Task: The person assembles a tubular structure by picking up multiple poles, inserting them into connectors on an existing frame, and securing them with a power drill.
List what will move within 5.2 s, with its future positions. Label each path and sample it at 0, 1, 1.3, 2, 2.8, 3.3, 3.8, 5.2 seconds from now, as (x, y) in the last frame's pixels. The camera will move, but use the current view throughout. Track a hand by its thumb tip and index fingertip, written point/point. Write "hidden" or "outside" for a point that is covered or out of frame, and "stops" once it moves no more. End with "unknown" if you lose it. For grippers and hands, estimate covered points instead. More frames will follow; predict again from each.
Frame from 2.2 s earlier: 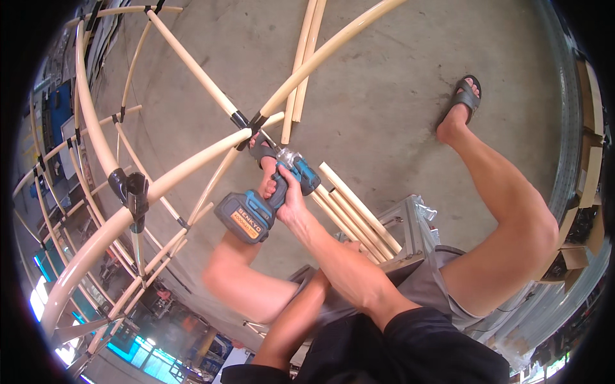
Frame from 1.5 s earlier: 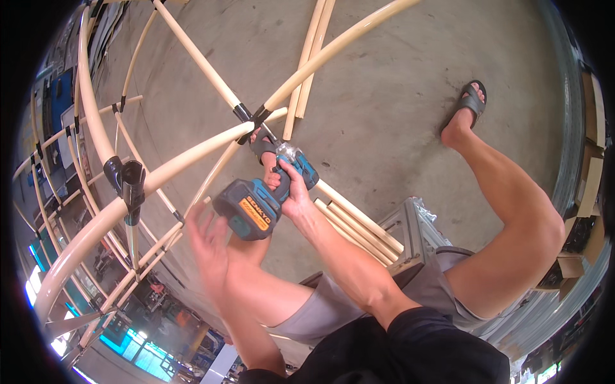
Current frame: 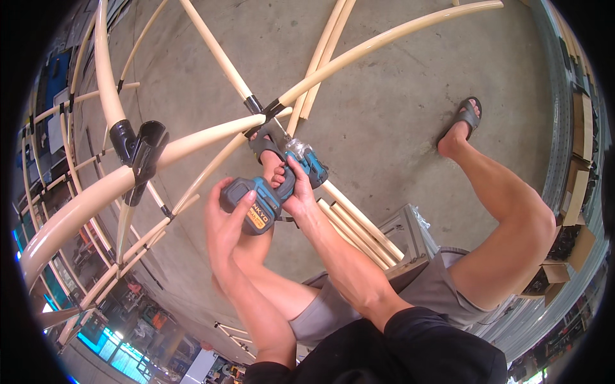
blue and black cordless drill: (281, 182) (442, 161) (456, 161) (460, 162) (512, 184) (488, 172) (471, 158) (369, 174)
beige pole: (365, 48) (376, 39) (365, 36) (357, 53) (372, 102) (385, 147) (371, 158) hidden
beige pole: (313, 63) (313, 63) (313, 63) (313, 63) (313, 63) (313, 63) (313, 63) (301, 57)
left hand: (252, 194)/(235, 181) (360, 57)/(340, 51) (363, 53)/(338, 57) (359, 56)/(347, 53) (387, 181)/(383, 195) (387, 214)/(384, 210) (395, 223)/(391, 227) (331, 61)/(314, 61)
right hand: (291, 156)/(283, 163) (455, 137)/(446, 141) (469, 137)/(459, 140) (474, 135)/(465, 138) (533, 156)/(521, 150) (502, 143)/(494, 143) (474, 132)/(473, 136) (367, 154)/(359, 155)

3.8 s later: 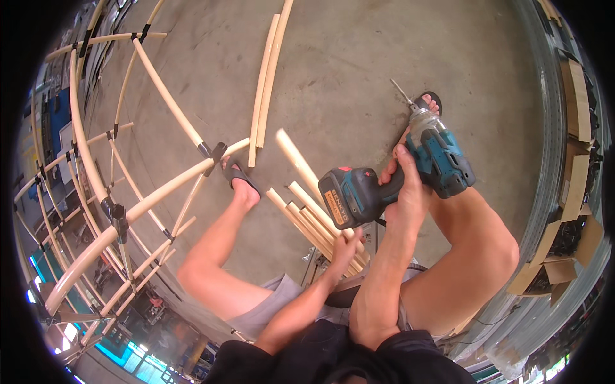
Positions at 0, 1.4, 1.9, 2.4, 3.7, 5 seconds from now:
blue and black cordless drill: (400, 178) (300, 203) (280, 211) (245, 218) (236, 219) (242, 213)
beige pole: (313, 182) hidden (324, 225) stops
beige pole: (260, 88) (237, 91) (300, 59) (261, 76) (264, 84) (263, 100)
left hand: (361, 236)/(360, 239) (271, 91)/(261, 92) (293, 104)/(283, 98) (282, 64)/(259, 76) (281, 87)/(270, 92) (269, 118)/(255, 117)
right hand: (401, 148)/(403, 151) (294, 185)/(293, 185) (274, 191)/(276, 194) (249, 192)/(242, 195) (237, 196)/(232, 200) (240, 191)/(239, 197)

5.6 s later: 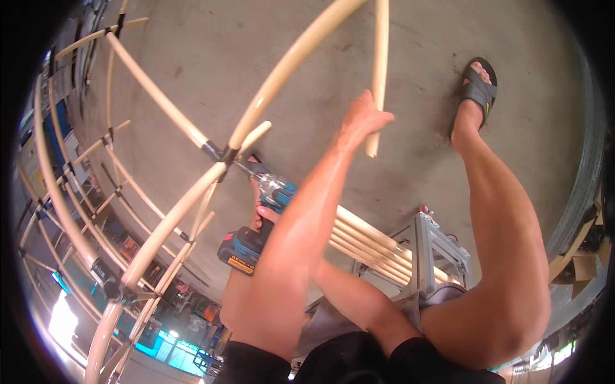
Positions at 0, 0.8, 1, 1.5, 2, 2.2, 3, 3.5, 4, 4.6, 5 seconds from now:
blue and black cordless drill: (261, 219) (245, 306) (235, 316) (238, 314) (237, 314) (238, 303) (238, 302) (240, 297) (243, 283) (435, 208) hidden
beige pole: (286, 65) (286, 65) (286, 65) (286, 65) (286, 65) (286, 65) (286, 65) (286, 65) (286, 65) (349, 37) (321, 35)
beige pole: (381, 62) hidden hidden hidden hidden hidden hidden hidden hidden outside (211, 13)
beige tubular frame with black connectors: (110, 283) (110, 283) (110, 283) (110, 283) (110, 283) (110, 283) (110, 283) (110, 283) (110, 283) (69, 281) (40, 220)
left hand: (381, 115)/(367, 105) (137, 345)/(130, 273) (65, 283)/(79, 264) (101, 249)/(110, 246) (128, 254)/(132, 237) (133, 256)/(135, 229) (135, 268)/(123, 252) (133, 275)/(119, 262) (135, 250)/(124, 247) (156, 207)/(144, 205) (161, 223)/(146, 219)
right hand: (258, 215)/(257, 212) (227, 311)/(223, 295) (226, 321)/(219, 312) (228, 320)/(227, 314) (225, 322)/(218, 309) (228, 306)/(215, 293) (238, 297)/(227, 292) (232, 296)/(220, 293) (236, 287)/(213, 281) (412, 204)/(398, 180) unknown

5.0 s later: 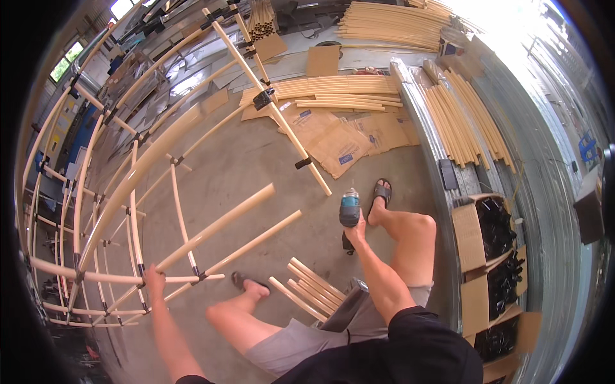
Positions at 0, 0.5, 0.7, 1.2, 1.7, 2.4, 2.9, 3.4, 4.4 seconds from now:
blue and black cordless drill: (350, 215) (362, 205) (369, 202) (362, 198) stops
beige pole: (219, 225) (206, 263) (219, 243) (215, 230) stops
beige tubular frame with black connectors: (111, 211) (109, 203) (121, 191) (138, 260) stops
long beige pole with black connectors: (265, 98) (265, 98) (265, 98) (265, 98) (278, 93) (333, 131) (317, 151) (299, 158) (290, 161)
left hand: (162, 274)/(156, 267) (166, 292)/(147, 278) (188, 278)/(165, 262) (207, 273)/(180, 258) (206, 277)/(181, 254) (298, 199)/(285, 181) (334, 155)/(319, 141) (304, 162)/(293, 146) (297, 172)/(284, 160)
right hand: (344, 217)/(351, 210) (355, 210)/(360, 204) (370, 209)/(374, 204) (282, 122)/(291, 117) (287, 121)/(291, 126) (315, 155)/(316, 160) (307, 172)/(307, 162) (297, 187)/(300, 189) (302, 193)/(295, 185)

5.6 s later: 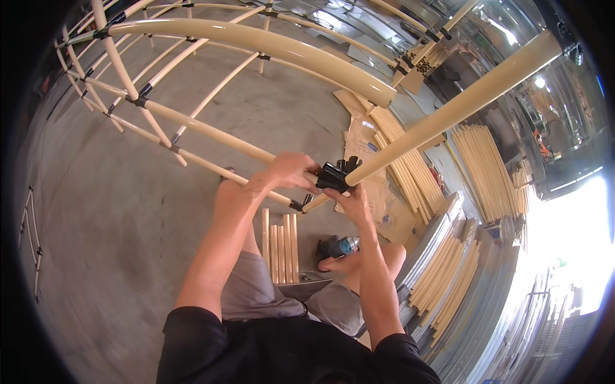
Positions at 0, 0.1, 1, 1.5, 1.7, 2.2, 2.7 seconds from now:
beige pole: (229, 141) (229, 141) (230, 140) (236, 141) (240, 144) stops
long beige pole with black connectors: (344, 179) (342, 180) (346, 182) (347, 180) (343, 183) (335, 178) (329, 173)
left hand: (316, 194)/(319, 175) (315, 194)/(316, 176) (314, 192)/(318, 176) (329, 192)/(339, 171) (331, 191)/(336, 175) (339, 188)/(331, 175) (340, 186)/(339, 163)
right hand: (326, 192)/(339, 174) (323, 193)/(340, 176) (332, 188)/(353, 161) (337, 189)/(353, 158) (329, 202)/(350, 169) (324, 193)/(333, 178) (316, 190)/(325, 184)

